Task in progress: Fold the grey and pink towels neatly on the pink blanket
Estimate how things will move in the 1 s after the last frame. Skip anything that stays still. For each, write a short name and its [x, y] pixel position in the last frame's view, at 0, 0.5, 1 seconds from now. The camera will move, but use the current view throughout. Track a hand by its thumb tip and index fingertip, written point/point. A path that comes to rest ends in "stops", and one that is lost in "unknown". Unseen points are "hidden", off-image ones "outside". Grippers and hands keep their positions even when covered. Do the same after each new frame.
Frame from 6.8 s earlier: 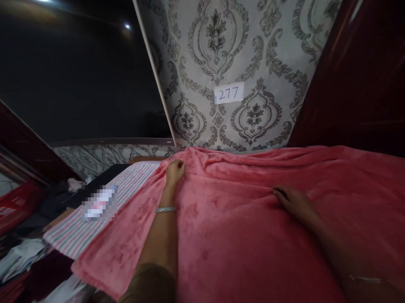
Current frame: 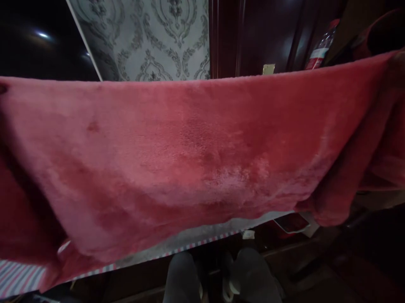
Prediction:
pink plush towel: [202, 169] [206, 182] [218, 179]

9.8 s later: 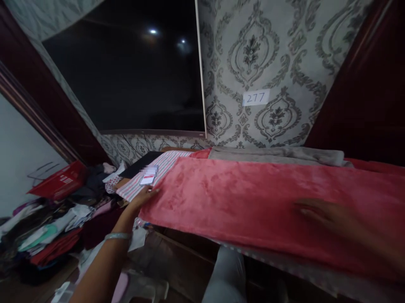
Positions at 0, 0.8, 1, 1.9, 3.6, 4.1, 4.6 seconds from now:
pink plush towel: [304, 206] [296, 199] [290, 195] [292, 200] [270, 195] [247, 183] [227, 178]
left hand: [160, 190]/[155, 190] [187, 156]/[183, 157] [181, 151]/[180, 152] [179, 165]/[175, 161] [158, 196]/[153, 196] [149, 199]/[151, 201] [149, 197]/[152, 198]
right hand: [303, 206]/[294, 206] [268, 162]/[265, 161] [268, 161]/[268, 164] [271, 175]/[268, 170] [263, 209]/[258, 210] [203, 160]/[200, 161] [188, 159]/[190, 160]

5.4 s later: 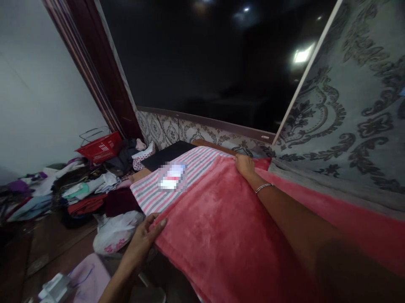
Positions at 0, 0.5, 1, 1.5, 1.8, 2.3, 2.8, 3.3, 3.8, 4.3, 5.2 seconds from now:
pink plush towel: [323, 240] [309, 228] [302, 231] outside hidden hidden hidden hidden hidden hidden hidden
left hand: [169, 219]/[168, 218] [170, 221]/[167, 219] [168, 221]/[166, 218] [172, 220]/[165, 217] [171, 222]/[167, 217] [232, 271]/[229, 244] outside outside outside unknown
right hand: [234, 157]/[235, 160] [222, 153]/[223, 154] [225, 161]/[225, 157] [307, 204]/[302, 190] outside/[375, 291] unknown

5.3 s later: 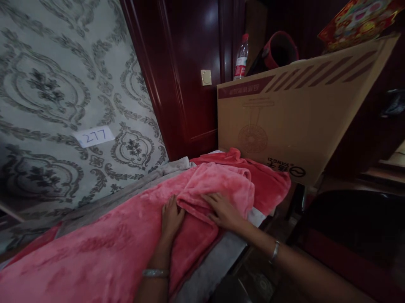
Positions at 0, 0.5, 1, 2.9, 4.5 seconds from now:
pink plush towel: [146, 231] [145, 232] hidden [149, 231] [155, 221]
left hand: [181, 208]/[179, 195] [179, 208]/[179, 196] [183, 207]/[179, 197] [183, 209]/[180, 197] [189, 207]/[184, 208]
right hand: [208, 215]/[199, 199] [248, 215]/[236, 200] unknown

